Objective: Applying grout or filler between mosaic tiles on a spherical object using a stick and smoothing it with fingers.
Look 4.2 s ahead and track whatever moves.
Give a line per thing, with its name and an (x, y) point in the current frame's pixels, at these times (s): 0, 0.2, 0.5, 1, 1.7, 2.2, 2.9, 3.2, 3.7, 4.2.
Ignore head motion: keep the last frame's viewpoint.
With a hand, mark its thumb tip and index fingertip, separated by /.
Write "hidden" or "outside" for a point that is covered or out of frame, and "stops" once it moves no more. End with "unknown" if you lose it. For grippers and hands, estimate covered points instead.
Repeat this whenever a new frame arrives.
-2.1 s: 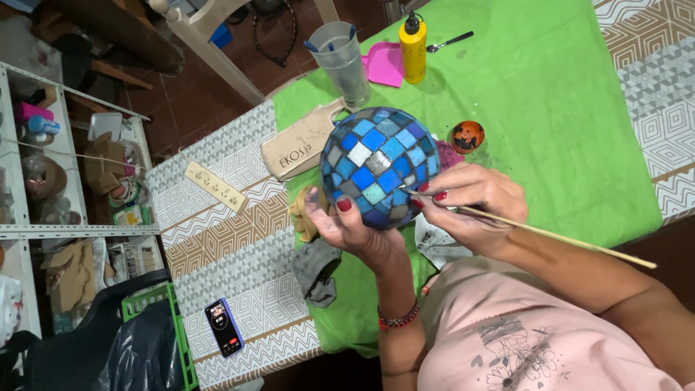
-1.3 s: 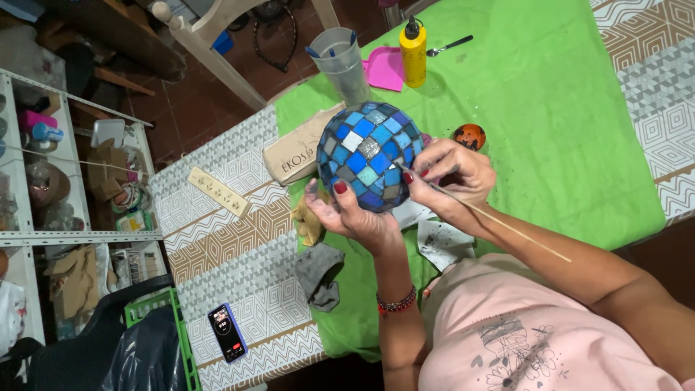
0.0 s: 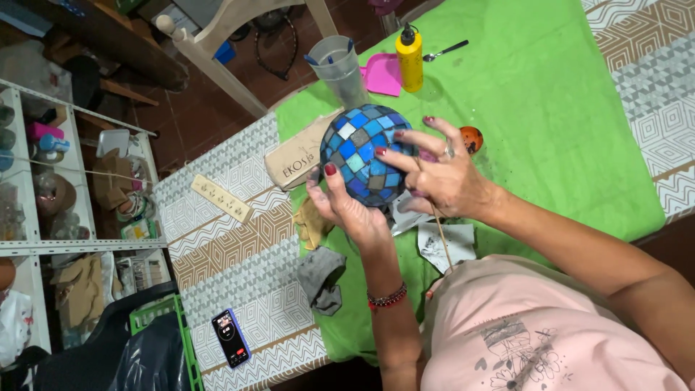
blue mosaic tiled sphere: (369, 155) (372, 156) (378, 159) (383, 160) (389, 162) (390, 165) stops
long thin wooden stick: (439, 226) (440, 223) (452, 222) (506, 145) (527, 159) (520, 157) (524, 150) (522, 154) (526, 154) (527, 164)
left hand: (331, 161)/(317, 166) (328, 162)/(323, 163) (328, 154)/(346, 145) (325, 155)/(344, 144) (328, 155)/(353, 142) (329, 156)/(353, 144) (329, 161)/(354, 146) stops
right hand: (400, 217)/(408, 188) (405, 230)/(409, 198) (417, 220)/(422, 187) (500, 118)/(445, 93) (431, 171)/(457, 166) (426, 173)/(449, 170) (427, 179)/(450, 175) (424, 177)/(446, 173) (427, 177)/(449, 173) (426, 189)/(451, 187)

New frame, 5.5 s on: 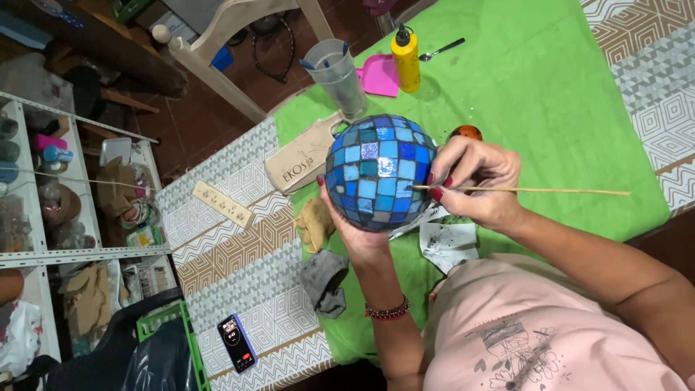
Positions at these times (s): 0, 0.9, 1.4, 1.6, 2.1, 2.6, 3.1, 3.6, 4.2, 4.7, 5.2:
blue mosaic tiled sphere: (381, 172) (380, 169) (379, 164) (378, 173) (378, 163) (385, 148) (388, 143) (383, 158) (382, 163) stops
long thin wooden stick: (520, 190) (536, 200) (451, 242) (457, 219) (468, 197) (473, 174) (479, 181) (496, 153) (528, 163) (512, 162) (513, 165)
left hand: (322, 176)/(350, 155) (321, 167)/(349, 149) (320, 165)/(348, 148) (319, 167)/(348, 150) (316, 166)/(347, 150) (325, 181)/(335, 158) (409, 202)/(331, 170) (335, 175)/(316, 176) (330, 171)/(320, 168) stops
right hand: (427, 192)/(454, 193) (462, 169)/(453, 159) (415, 250)/(393, 213) (427, 238)/(399, 194) (425, 185)/(420, 121) (425, 144)/(419, 103) (433, 138)/(425, 116) (475, 107)/(440, 95) (435, 177)/(452, 168) (425, 173)/(447, 172) (425, 176)/(445, 176)

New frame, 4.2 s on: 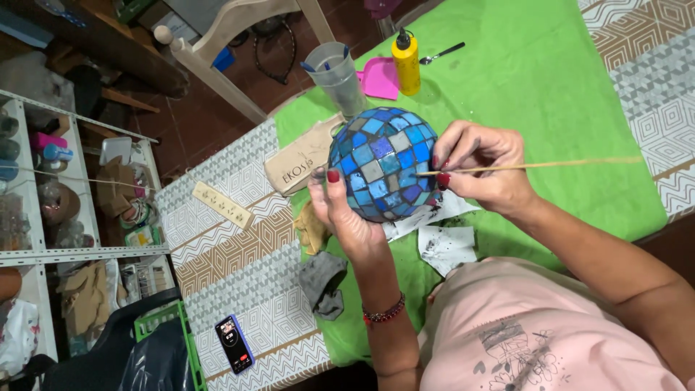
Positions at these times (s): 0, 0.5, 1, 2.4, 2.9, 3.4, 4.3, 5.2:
long thin wooden stick: (528, 166) (512, 165) (513, 168) (516, 175) (516, 181) (519, 182) (509, 177) (520, 186)
right hand: (436, 178)/(453, 170) (426, 175)/(447, 174) (425, 178)/(446, 178) (428, 182)/(447, 184) (425, 182)/(446, 185) (424, 189)/(444, 192) (421, 183)/(441, 186) (434, 175)/(449, 176)

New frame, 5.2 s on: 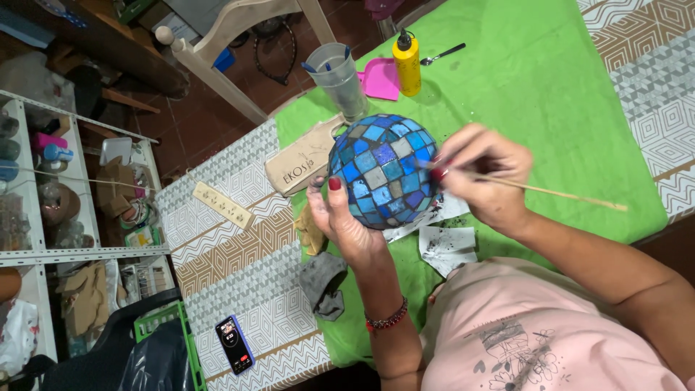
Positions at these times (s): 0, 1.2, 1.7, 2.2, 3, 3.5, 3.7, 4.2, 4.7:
long thin wooden stick: (521, 186) (456, 210) (491, 142) (517, 135) (523, 124) (520, 126) (523, 126) (521, 133) (523, 137)
left hand: (336, 180)/(320, 180) (323, 167)/(323, 177) (320, 164)/(333, 160) (324, 166)/(334, 155) (321, 170)/(332, 161) (323, 168)/(333, 157) stops
right hand: (434, 175)/(449, 175) (429, 214)/(406, 189) (500, 151)/(467, 119) (435, 173)/(438, 162) (424, 178)/(443, 171) stops

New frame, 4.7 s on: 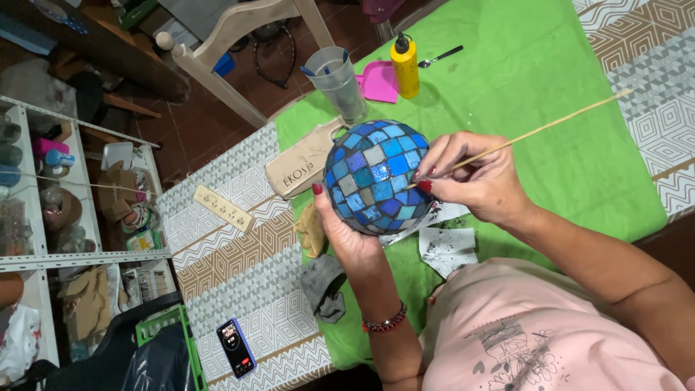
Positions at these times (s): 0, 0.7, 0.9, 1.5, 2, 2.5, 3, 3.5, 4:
long thin wooden stick: (518, 139) (455, 235) (461, 234) (559, 227) (472, 259) (452, 256) (452, 261) (454, 260) (487, 196)
left hand: (320, 169)/(334, 158) (318, 172)/(335, 158) (316, 172)/(334, 159) (315, 180)/(331, 163) (312, 189)/(326, 168) (314, 192)/(327, 171) (312, 192)/(325, 173) (311, 191)/(326, 171) (311, 178)/(335, 161)
right hand: (416, 181)/(436, 177) (434, 241)/(406, 204) (447, 246)/(404, 203) (482, 212)/(450, 162) (434, 240)/(420, 239) (420, 232)/(413, 228) (413, 235)/(411, 232) (413, 241)/(410, 236) (446, 196)/(434, 179)

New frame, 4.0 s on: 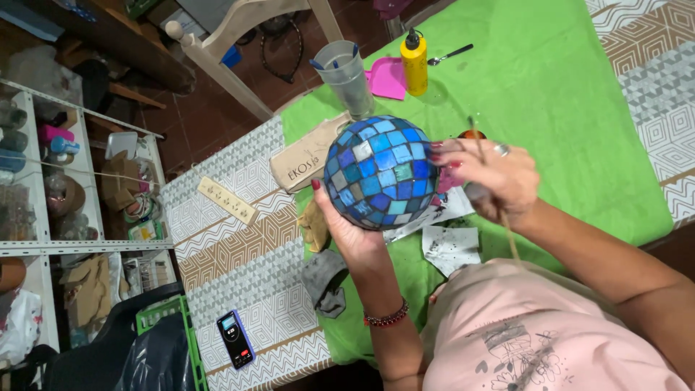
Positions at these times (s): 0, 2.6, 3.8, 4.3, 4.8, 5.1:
blue mosaic tiled sphere: (381, 172) (399, 183) (396, 161) (383, 163) (391, 169) (390, 171)
long thin wooden stick: (496, 195) (485, 156) (472, 170) (519, 133) (515, 144) (508, 107)
left hand: (319, 172)/(343, 155) (342, 180)/(333, 177) (375, 217)/(322, 172) (353, 181)/(308, 183) (355, 188)/(313, 189) (360, 189)/(317, 195)
right hand: (454, 194)/(442, 176) (460, 163)/(449, 142) (448, 148)/(410, 142) (501, 102)/(457, 100) (463, 167)/(467, 157) (458, 148)/(473, 113)

